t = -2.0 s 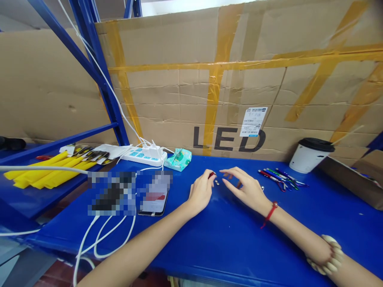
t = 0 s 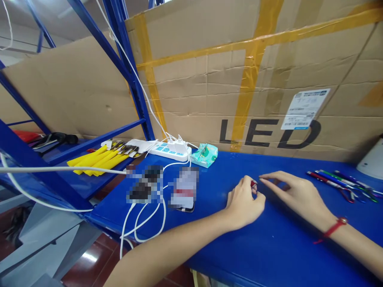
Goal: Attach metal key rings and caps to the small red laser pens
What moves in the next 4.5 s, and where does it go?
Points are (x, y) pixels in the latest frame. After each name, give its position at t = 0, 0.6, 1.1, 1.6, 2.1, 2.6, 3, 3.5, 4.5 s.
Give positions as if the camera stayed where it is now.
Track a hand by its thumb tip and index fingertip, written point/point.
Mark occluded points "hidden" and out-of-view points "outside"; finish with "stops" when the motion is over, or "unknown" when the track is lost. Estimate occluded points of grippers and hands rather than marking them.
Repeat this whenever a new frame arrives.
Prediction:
small red laser pen: (254, 188) (258, 189) (261, 189) (263, 191) (263, 190) (262, 191) (257, 187) (255, 189) (246, 184)
left hand: (258, 194)/(255, 190) (264, 200)/(260, 195) (271, 204)/(265, 197) (278, 214)/(266, 198) (280, 217)/(264, 196) (281, 217)/(264, 195) (269, 202)/(259, 188) (260, 196)/(259, 191) (249, 188)/(249, 189)
right hand: (263, 182)/(260, 179) (265, 188)/(264, 183) (270, 192)/(268, 187) (268, 192)/(268, 190) (269, 193)/(266, 190) (267, 192)/(266, 190) (261, 191)/(259, 190) (262, 194)/(257, 190) (258, 188)/(252, 188)

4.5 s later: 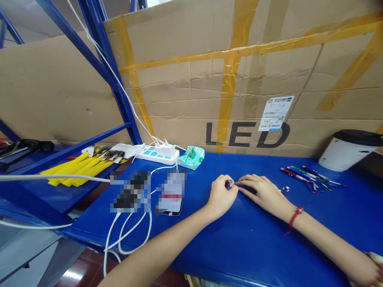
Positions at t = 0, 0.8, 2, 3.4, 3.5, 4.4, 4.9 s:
small red laser pen: (229, 184) (228, 180) (236, 184) (229, 180) (230, 180) (238, 187) (236, 183)
left hand: (231, 187)/(230, 189) (233, 183)/(232, 180) (238, 187)/(243, 189) (233, 180)/(237, 182) (233, 180)/(238, 182) (244, 188)/(248, 187) (241, 182)/(245, 184)
right hand: (239, 187)/(235, 187) (244, 182)/(242, 182) (244, 186)/(240, 187) (279, 184)/(273, 186) (276, 182)/(270, 184) (250, 178)/(251, 177) (251, 178)/(249, 177)

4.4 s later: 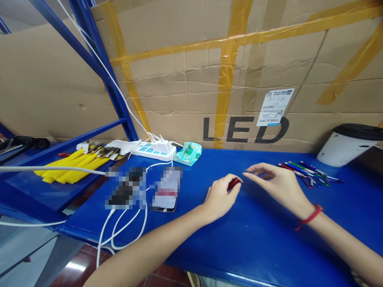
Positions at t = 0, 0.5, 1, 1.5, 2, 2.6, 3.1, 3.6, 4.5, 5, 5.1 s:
small red laser pen: (233, 183) (231, 179) (236, 180) (243, 188) (243, 190) (242, 185) (241, 183) (237, 185) (237, 186) (235, 182) (235, 182)
left hand: (239, 184)/(243, 183) (236, 178)/(240, 180) (239, 182)/(243, 181) (243, 192)/(245, 189) (241, 191)/(243, 188) (243, 187)/(246, 183) (241, 186)/(248, 182) (240, 187)/(244, 188) (238, 189)/(242, 188) (238, 184)/(242, 183) (238, 183)/(242, 182)
right hand: (245, 174)/(246, 173) (246, 173)/(245, 173) (246, 177)/(243, 179) (248, 187)/(250, 190) (246, 193)/(253, 195) (246, 186)/(252, 192) (245, 185)/(249, 187) (248, 184)/(246, 185) (241, 186)/(243, 190) (256, 178)/(262, 176) (263, 184)/(266, 179)

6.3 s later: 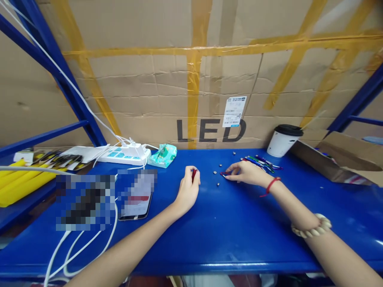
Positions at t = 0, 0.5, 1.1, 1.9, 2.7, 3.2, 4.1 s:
small red laser pen: (194, 175) (197, 175) (195, 176) (199, 179) (196, 177) (195, 180) (199, 184)
silver button battery: (234, 153) (230, 155) (227, 157) (211, 179) (202, 180) (202, 178) hidden
left hand: (197, 171)/(198, 172) (200, 173)/(200, 178) (199, 173)/(199, 178) (206, 182)/(202, 182) (209, 172)/(200, 178) (203, 170)/(199, 177) (204, 188)/(207, 189)
right hand: (226, 176)/(226, 175) (234, 157)/(233, 149) (229, 159)/(227, 158) (216, 183)/(211, 183) (208, 182)/(205, 181) (208, 178)/(207, 178) (206, 186)/(201, 185)

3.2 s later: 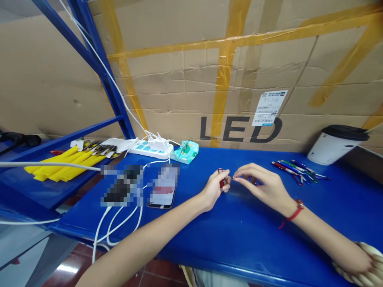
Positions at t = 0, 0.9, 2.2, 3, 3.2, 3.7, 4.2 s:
small red laser pen: (221, 179) (225, 183) (223, 182) (223, 181) (223, 182) (222, 181) (225, 186)
silver button battery: hidden hidden (238, 175) (240, 175) (240, 176) (239, 169) (228, 186)
left hand: (232, 170)/(226, 176) (230, 188)/(234, 190) (235, 181)/(224, 188) (234, 182)/(223, 189) (234, 182)/(223, 189) (232, 183)/(220, 187) (232, 189)/(226, 193)
right hand: (238, 179)/(236, 178) (234, 187)/(228, 185) (242, 176)/(241, 176) (244, 177)/(241, 176) (243, 178)/(241, 177) (244, 171)/(241, 170) (235, 188)/(229, 186)

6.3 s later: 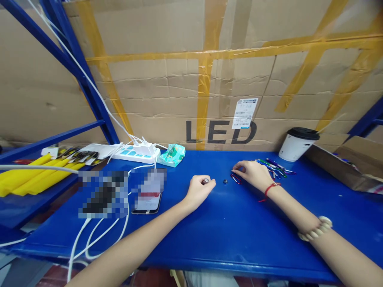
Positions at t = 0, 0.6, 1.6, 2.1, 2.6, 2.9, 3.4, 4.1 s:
small metal end cap: (225, 181) hidden hidden hidden (221, 175) (219, 169) (214, 173) (219, 177)
silver button battery: (232, 170) (210, 182) hidden hidden hidden hidden hidden hidden
left hand: (215, 180)/(203, 187) (212, 187)/(207, 189) (212, 179)/(204, 181) (212, 178)/(205, 179) (213, 179)/(208, 182) (212, 174)/(211, 182) (212, 173)/(213, 180) (219, 180)/(217, 177)
right hand: (234, 170)/(235, 171) (214, 183)/(211, 182) (223, 180)/(225, 180) (218, 178)/(223, 178) (220, 175)/(223, 174) (221, 171)/(217, 170) (219, 172)/(215, 167) (221, 176)/(217, 165)

